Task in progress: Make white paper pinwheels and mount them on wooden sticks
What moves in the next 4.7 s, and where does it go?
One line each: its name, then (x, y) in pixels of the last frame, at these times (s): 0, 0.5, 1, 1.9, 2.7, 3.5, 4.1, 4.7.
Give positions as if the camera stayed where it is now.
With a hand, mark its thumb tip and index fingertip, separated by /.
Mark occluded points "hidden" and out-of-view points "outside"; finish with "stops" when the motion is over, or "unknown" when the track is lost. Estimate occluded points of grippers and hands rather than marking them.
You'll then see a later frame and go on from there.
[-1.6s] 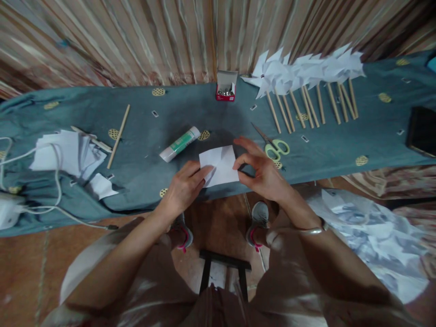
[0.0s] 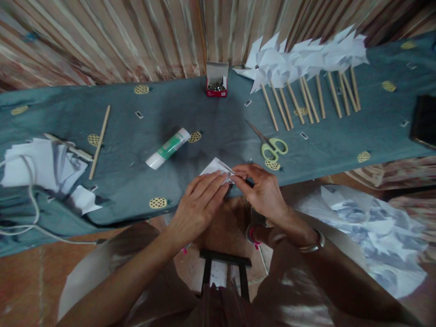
white paper square: (216, 170) (216, 170) (216, 170) (218, 171) (219, 175) (213, 171) (206, 159) (186, 132)
green-handled scissors: (267, 143) (267, 143) (267, 143) (267, 143) (267, 143) (267, 143) (266, 145) (250, 149)
left hand: (218, 198)/(231, 185) (225, 201)/(229, 178) (226, 201)/(230, 176) (225, 200)/(229, 176) (196, 203)/(200, 179) (193, 177)/(192, 161) (201, 163)/(197, 171) (175, 137)/(173, 155)
right hand: (233, 177)/(230, 175) (234, 175)/(233, 171) (234, 175)/(234, 171) (229, 178)/(233, 165) (245, 179)/(240, 166) (233, 181)/(229, 181) (273, 150)/(271, 140) (249, 154)/(251, 148)

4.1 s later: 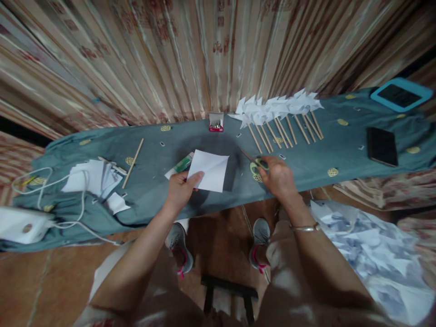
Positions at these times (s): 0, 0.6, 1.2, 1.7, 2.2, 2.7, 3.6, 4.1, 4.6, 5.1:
white paper square: (208, 171) (196, 153) (185, 147) (193, 150) (194, 150) (194, 151) (198, 154) (198, 154) stops
green-handled scissors: (254, 163) (241, 166) (220, 182) stops
left hand: (204, 173)/(201, 180) (189, 156)/(187, 168) (181, 150)/(181, 162) (188, 153)/(189, 163) (189, 155)/(189, 164) (189, 153)/(189, 165) (192, 158)/(193, 167) (192, 159)/(194, 166) stops
right hand: (258, 166)/(257, 160) (239, 168)/(242, 165) (220, 192)/(210, 190) (221, 193)/(211, 191) (220, 193)/(210, 191) (218, 195)/(210, 192) (216, 196)/(211, 192) stops

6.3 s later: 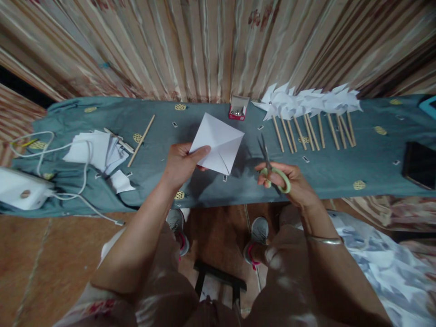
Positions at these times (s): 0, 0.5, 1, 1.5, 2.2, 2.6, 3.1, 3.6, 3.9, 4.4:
white paper square: (217, 144) (238, 176) (245, 157) (239, 155) (214, 134) (222, 140) stops
green-handled scissors: (268, 166) (270, 158) (273, 156) (268, 158) (240, 185) (236, 187) stops
left hand: (210, 148)/(208, 158) (232, 176)/(227, 183) (246, 167)/(242, 152) (244, 165)/(237, 165) (218, 143)/(215, 144) (224, 148)/(220, 151) stops
right hand: (265, 175)/(256, 170) (253, 172)/(259, 157) (255, 160)/(265, 155) (251, 159)/(257, 157) (233, 197)/(228, 192) (229, 200)/(228, 197) stops

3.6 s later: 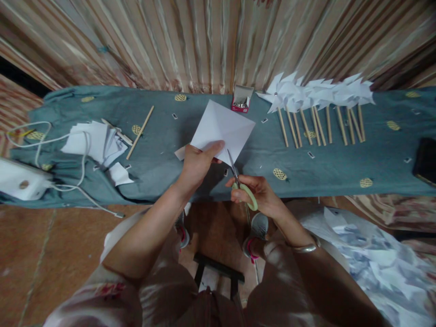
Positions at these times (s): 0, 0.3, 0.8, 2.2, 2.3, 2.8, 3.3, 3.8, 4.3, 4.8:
green-handled scissors: (236, 181) (236, 180) (237, 180) (238, 178) (238, 178) (240, 177) (240, 176) (240, 176) (239, 178) (286, 152)
right hand: (228, 194)/(229, 191) (227, 195)/(228, 191) (226, 195)/(228, 191) (226, 191)/(229, 186) (226, 191)/(230, 185) (228, 189)/(231, 186) (228, 189)/(232, 186) (227, 189)/(232, 185) (227, 191)/(230, 188) (273, 157)/(269, 155)

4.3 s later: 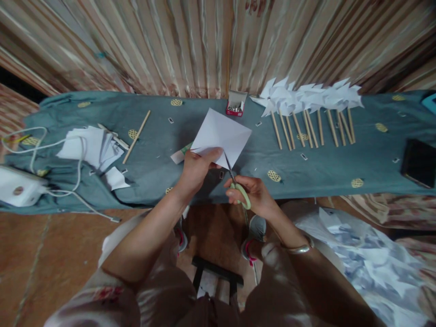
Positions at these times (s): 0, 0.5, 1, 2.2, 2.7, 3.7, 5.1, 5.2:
white paper square: (221, 139) (222, 138) (244, 165) (245, 144) (235, 141) (230, 125) (227, 128) (227, 128)
green-handled scissors: (234, 181) (278, 155) (271, 149) (277, 144) (275, 154) (245, 172) (241, 171) (240, 171)
left hand: (224, 150)/(219, 149) (222, 147)/(219, 143) (240, 171)/(240, 165) (248, 147)/(240, 151) (238, 141)/(227, 140) (220, 129)/(225, 128) (217, 132)/(220, 131) (217, 133)/(220, 131)
right hand: (221, 194)/(225, 191) (265, 160)/(262, 158) (254, 158)/(257, 150) (258, 144)/(263, 145) (263, 150)/(257, 154) (238, 180)/(233, 180) (232, 183)/(230, 180) (231, 185)/(230, 180)

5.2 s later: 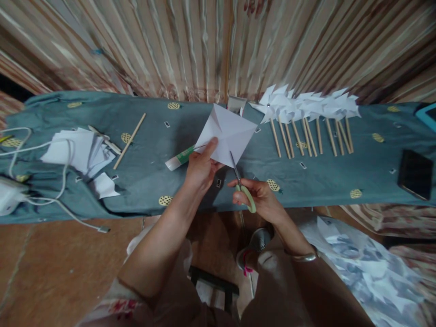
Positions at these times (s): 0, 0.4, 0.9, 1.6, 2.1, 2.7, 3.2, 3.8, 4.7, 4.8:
white paper square: (225, 135) (224, 137) (224, 137) (228, 141) (231, 144) (230, 144) (229, 144) (228, 144) (241, 167) (244, 171)
green-handled scissors: (239, 182) (238, 184) (238, 183) (239, 182) (241, 182) (240, 182) (240, 181) (239, 186) (282, 166) (278, 169)
left hand: (216, 140)/(219, 138) (214, 141)/(217, 139) (216, 141)/(216, 139) (221, 143)/(220, 143) (226, 144)/(223, 147) (227, 144)/(224, 147) (224, 145)/(223, 145) (220, 142)/(220, 145) (241, 157)/(235, 159) (244, 159)/(239, 163)
right hand: (229, 197)/(228, 191) (227, 202)/(228, 192) (226, 200)/(230, 192) (227, 198)/(230, 191) (227, 197)/(231, 189) (226, 195)/(232, 189) (227, 195)/(232, 189) (226, 203)/(229, 196) (264, 174)/(265, 169) (259, 179)/(262, 171)

